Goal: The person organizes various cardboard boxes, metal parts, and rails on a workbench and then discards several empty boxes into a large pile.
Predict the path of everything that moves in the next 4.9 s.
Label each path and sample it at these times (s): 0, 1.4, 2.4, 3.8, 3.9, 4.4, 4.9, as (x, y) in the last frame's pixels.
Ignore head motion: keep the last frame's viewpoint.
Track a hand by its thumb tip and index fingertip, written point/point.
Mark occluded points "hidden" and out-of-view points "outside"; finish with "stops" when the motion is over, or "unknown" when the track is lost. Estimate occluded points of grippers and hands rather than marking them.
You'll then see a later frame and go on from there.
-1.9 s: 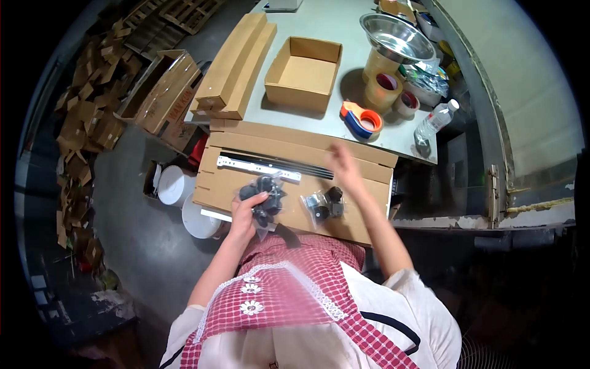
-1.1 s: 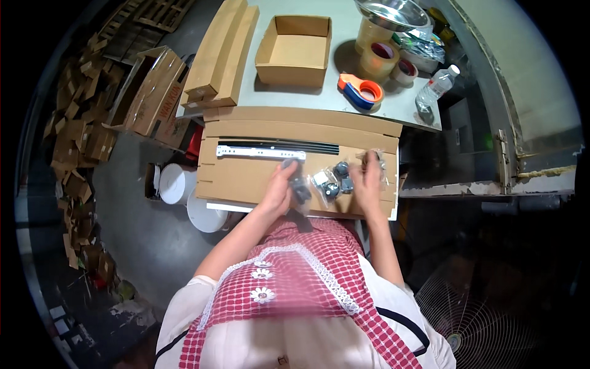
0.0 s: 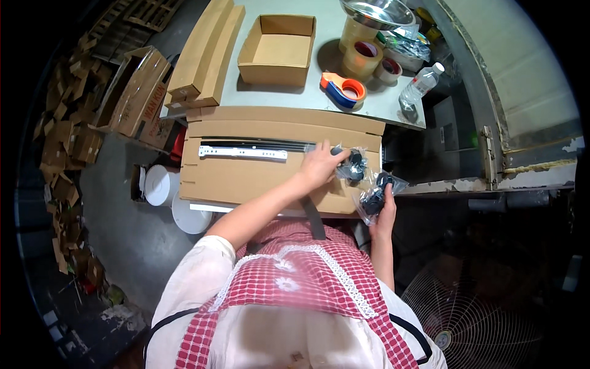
clear bag of black casters: (377, 196) (348, 152) (338, 160) (342, 167) (342, 167) (342, 167) hidden
labeled clear bag of black casters: (346, 163) (305, 154) (305, 152) (309, 162) (309, 162) (309, 162) hidden
left hand: (332, 170)/(345, 151) (332, 179)/(341, 171) (322, 174)/(325, 147) (203, 227)/(188, 215) (200, 251)/(190, 237) (136, 257)/(136, 254) (136, 291)/(138, 292)
right hand: (388, 185)/(378, 179) (337, 142)/(348, 137) (339, 154)/(340, 141) (228, 199)/(224, 183) (206, 215)/(201, 203) (152, 227)/(155, 225) (105, 205)/(108, 202)

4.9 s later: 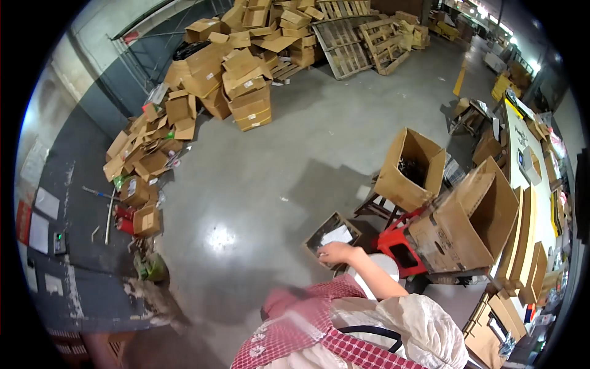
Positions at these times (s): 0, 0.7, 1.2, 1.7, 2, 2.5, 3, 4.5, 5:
left hand: (241, 342)/(240, 340) (215, 143)/(215, 144) (316, 117)/(317, 121) (356, 91)/(353, 92) (431, 90)/(431, 90) (499, 121)/(501, 122) (518, 147)/(520, 143) (515, 136)/(516, 137) (520, 147)/(520, 146)
right hand: (322, 260)/(322, 255) (319, 164)/(321, 168) (374, 107)/(376, 111) (413, 111)/(414, 115) (441, 120)/(440, 125) (503, 134)/(505, 136) (515, 149)/(521, 154) (512, 145)/(517, 148) (512, 146)/(517, 149)

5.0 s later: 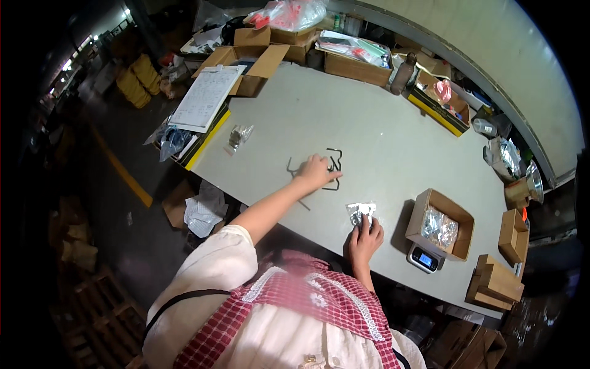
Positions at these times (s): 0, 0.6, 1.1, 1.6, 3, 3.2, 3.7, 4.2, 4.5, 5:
bunch of black wavy wire hooks: (326, 173) (317, 183) (314, 180) (314, 192) (317, 192) (312, 193) (308, 192) (312, 193) (314, 193) (322, 213)
left hand: (335, 174)/(322, 164) (304, 189)/(296, 188) (285, 182)/(286, 183) (283, 190)/(286, 187) (285, 193)/(284, 193) (280, 195)/(279, 194) (303, 196)/(300, 192) (312, 196)/(313, 198) (314, 200)/(310, 199) (311, 224)/(319, 220)
right hand: (357, 229)/(365, 217) (358, 223)/(369, 208) (309, 201)/(319, 200) (332, 206)/(335, 206) (352, 174)/(356, 175) (345, 180)/(349, 177) (321, 205)/(326, 202) (324, 210)/(329, 199) (309, 224)/(313, 216) (367, 228)/(372, 219)

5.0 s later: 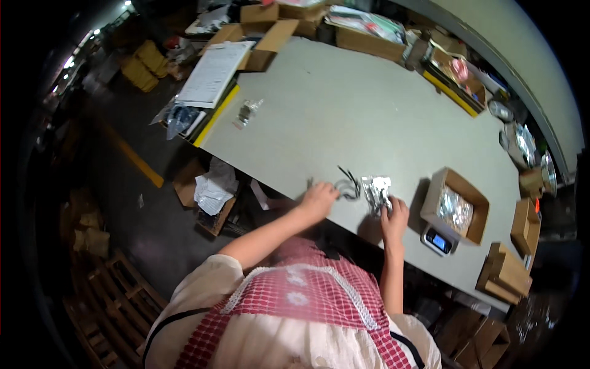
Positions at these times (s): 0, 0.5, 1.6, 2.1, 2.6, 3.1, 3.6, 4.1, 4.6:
bunch of black wavy wire hooks: (339, 188) (339, 205) hidden (345, 342) outside outside outside outside (509, 343)
small clear bag of screws: (377, 194) (379, 193) (312, 308) outside outside outside outside outside (504, 357)
left hand: (327, 200)/(336, 196) (331, 222)/(336, 204) (306, 274)/(312, 276) (341, 344)/(343, 347) outside outside outside outside (507, 346)/(507, 346)
right hand: (384, 208)/(390, 198) (376, 211)/(392, 195) (308, 321)/(309, 315) outside outside outside outside outside (503, 359)/(505, 354)

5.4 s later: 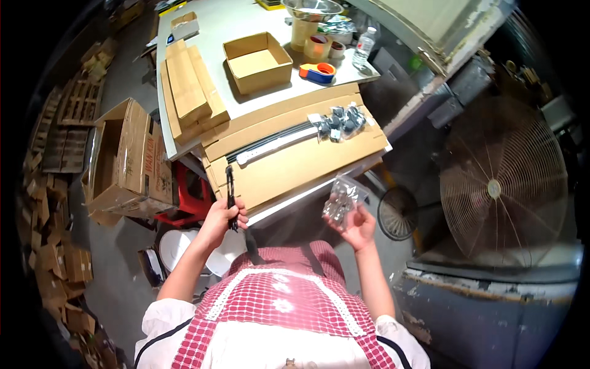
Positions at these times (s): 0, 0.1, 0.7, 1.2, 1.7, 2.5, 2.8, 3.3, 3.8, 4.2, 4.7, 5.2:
white metal drawer slide: (277, 144) (277, 144) (277, 144) (277, 144) (277, 144) (270, 148) (268, 150) (264, 157) (267, 159) (264, 164) (253, 142) (255, 149)
bundle of long black rods: (275, 137) (275, 137) (275, 137) (275, 137) (275, 137) (275, 137) (275, 137) (275, 137) (275, 137) (275, 137) (263, 150) (266, 158)
bunch of black wavy wire hooks: (231, 197) (243, 186) (285, 175) (282, 179) (268, 184) (255, 185) (250, 186) (251, 182) (248, 186) (244, 189) (238, 183) (233, 169)
small clear bag of screws: (343, 201) (356, 173) (334, 124) (317, 129) (296, 151) (294, 148) (293, 152) (295, 159) (301, 167) stops
left hand: (237, 209)/(241, 207) (248, 197)/(253, 196) (295, 181)/(299, 178) (294, 185)/(297, 182) (279, 190)/(283, 186) (263, 196)/(267, 193) (259, 199)/(261, 194) (258, 192)/(256, 187) (257, 199)/(256, 193) (254, 201)/(254, 194) (248, 192)/(249, 186) (245, 174)/(244, 171)
right hand: (360, 202)/(340, 193) (368, 173)/(352, 166) (336, 126)/(330, 118) (330, 127)/(319, 121) (304, 150)/(294, 145) (296, 144)/(291, 138) (299, 148)/(295, 144) (295, 149)/(292, 147) (304, 156)/(295, 155) (295, 157)/(291, 152) (281, 132)/(276, 126) (284, 139)/(276, 133)

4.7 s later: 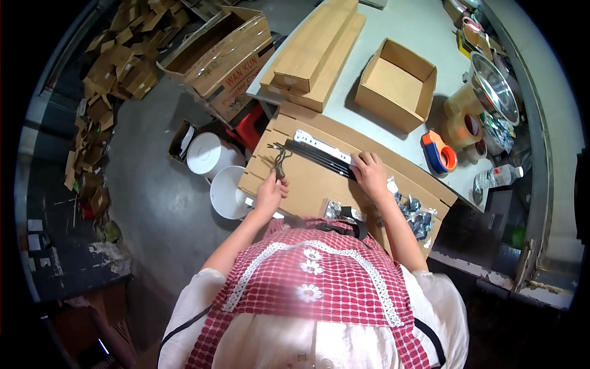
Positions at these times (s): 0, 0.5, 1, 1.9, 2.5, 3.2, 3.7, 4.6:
labeled clear bag of black casters: (392, 202) (392, 202) (390, 210) (382, 196) stops
white metal drawer slide: (325, 149) (321, 155) (330, 161) stops
bundle of long black rods: (327, 162) (326, 170) (333, 176) stops
bunch of black wavy wire hooks: (279, 167) (288, 152) (285, 154) (284, 153) (284, 152) (269, 130) (270, 128) (274, 132)
flat die-cut cardboard sheet: (343, 183) (343, 183) (343, 183) (343, 183) (343, 183) (345, 189) (352, 194) (353, 191)
left hand: (279, 181)/(285, 178) (293, 166)/(294, 163) (291, 163)/(296, 161) (290, 163)/(294, 161) (288, 160)/(292, 160) (272, 141)/(275, 136) (273, 143)/(276, 135) (276, 144)/(280, 140)
right hand: (354, 167)/(355, 158) (349, 175)/(349, 164) (363, 200)/(374, 174) (379, 192)/(402, 180) (397, 221)/(417, 205) (431, 229)/(440, 222) (424, 235)/(432, 228) (398, 212)/(416, 197)

